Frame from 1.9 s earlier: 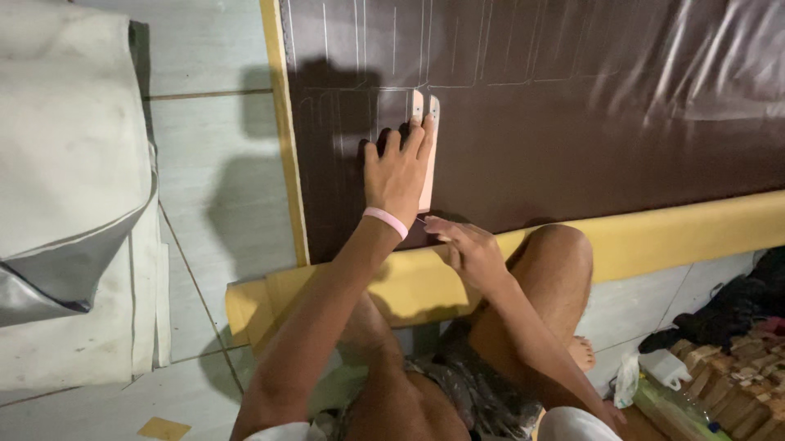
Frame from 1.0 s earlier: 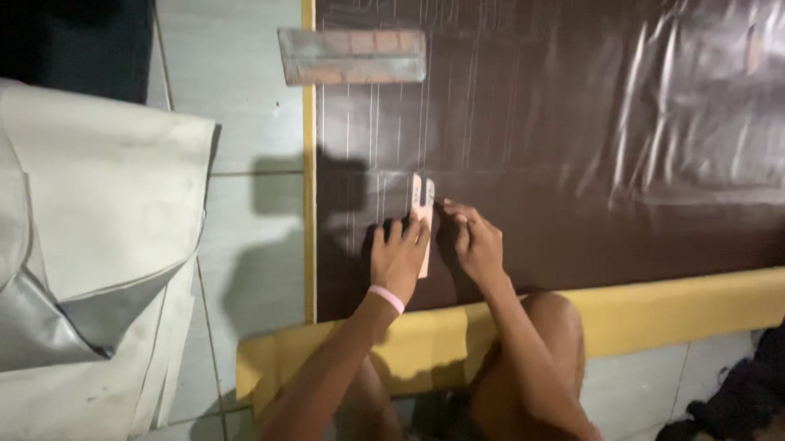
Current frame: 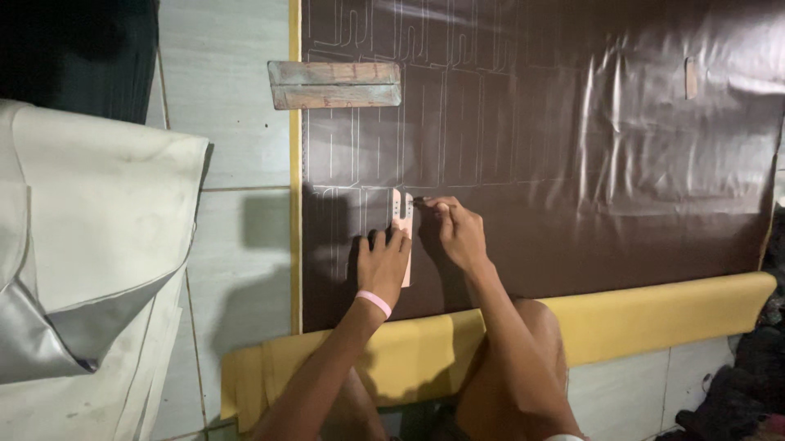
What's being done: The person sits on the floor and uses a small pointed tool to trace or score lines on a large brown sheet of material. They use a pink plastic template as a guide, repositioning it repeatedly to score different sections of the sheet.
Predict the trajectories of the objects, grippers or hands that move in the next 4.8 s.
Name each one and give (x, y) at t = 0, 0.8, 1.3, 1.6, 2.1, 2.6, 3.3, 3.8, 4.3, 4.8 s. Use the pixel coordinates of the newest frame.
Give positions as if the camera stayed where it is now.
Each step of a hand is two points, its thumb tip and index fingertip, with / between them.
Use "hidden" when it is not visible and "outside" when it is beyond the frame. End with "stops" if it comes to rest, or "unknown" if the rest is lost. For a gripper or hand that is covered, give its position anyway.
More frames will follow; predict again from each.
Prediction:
long pink slotted template: (402, 235) (389, 253) (338, 296) (386, 340) (414, 312) (414, 312) (414, 312) (381, 313) (377, 302) (361, 301)
small pointed scoring tool: (421, 202) (416, 206) (405, 267) (399, 303) (437, 292) (409, 295) (443, 286) hidden hidden hidden
left hand: (397, 255)/(404, 231) (384, 277)/(390, 237) (358, 245)/(342, 233) (381, 310)/(373, 292) outside outside outside/(303, 426) (420, 365)/(417, 349) (350, 316)/(342, 274) (351, 331)/(349, 282)
right hand: (437, 206)/(428, 205) (445, 210)/(432, 206) (434, 279)/(434, 274) (377, 327)/(398, 288) (375, 308)/(390, 268) (358, 315)/(361, 284) (397, 281)/(417, 250) (343, 314)/(382, 260) (383, 333)/(394, 279) (370, 339)/(377, 290)

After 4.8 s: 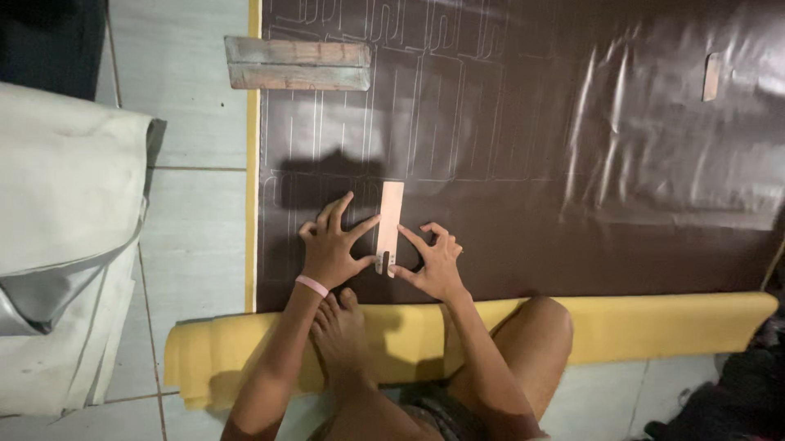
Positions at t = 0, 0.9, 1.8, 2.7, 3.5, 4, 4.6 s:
small pointed scoring tool: hidden hidden hidden (376, 256) (417, 180) (408, 280) (401, 269)
left hand: (374, 261)/(377, 216) (372, 269)/(375, 220) (378, 263)/(400, 240) (400, 264)/(409, 237) (407, 248)/(408, 232) (380, 247)/(394, 238) (386, 252)/(395, 239)
right hand: (390, 270)/(401, 227) (388, 270)/(398, 228) (432, 235)/(426, 231) (394, 264)/(379, 261) (436, 183)/(427, 179) (420, 288)/(412, 282) (419, 269)/(404, 261)

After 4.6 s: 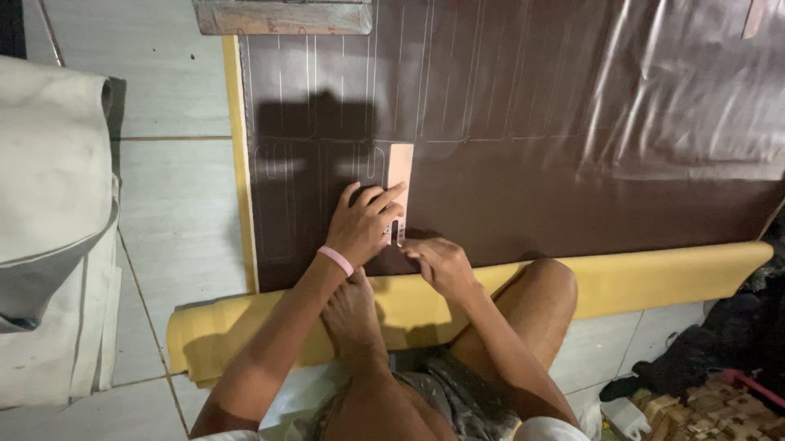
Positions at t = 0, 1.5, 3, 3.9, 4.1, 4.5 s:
long pink slotted template: (397, 194) (392, 196) (401, 214) (406, 206) stops
small pointed scoring tool: (402, 249) (408, 230) hidden hidden hidden hidden
left hand: (386, 230)/(396, 216) (384, 241)/(394, 216) (387, 218)/(372, 191) (392, 241)/(394, 191) stops
right hand: (422, 247)/(406, 240) (428, 238)/(418, 232) (428, 237)/(436, 218) (404, 255)/(418, 210) stops

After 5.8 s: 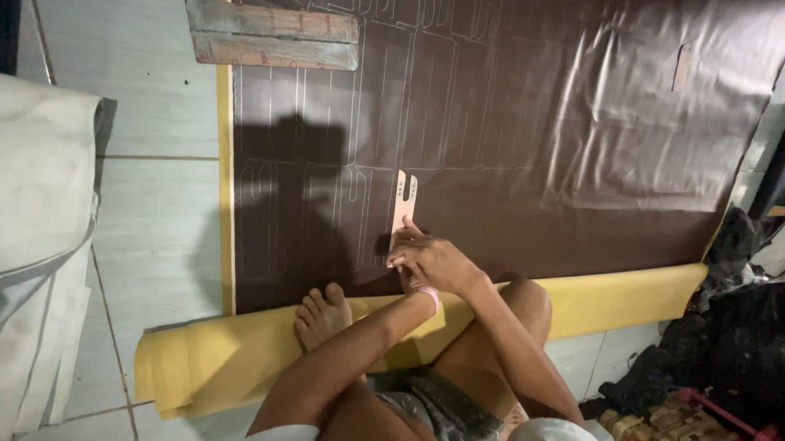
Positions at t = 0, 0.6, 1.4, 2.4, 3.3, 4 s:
small pointed scoring tool: (391, 266) (417, 186) (423, 184) (406, 273) (425, 180) (415, 177)
left hand: (396, 260)/(396, 251) (426, 240)/(412, 215) (397, 256)/(409, 203) (395, 249)/(406, 192) (395, 245)/(407, 206) (391, 234)/(409, 197)
right hand: (399, 266)/(390, 263) (434, 194)/(423, 187) (442, 196)/(432, 185) (426, 287)/(415, 276) (443, 188)/(434, 184) (425, 189)/(418, 180)

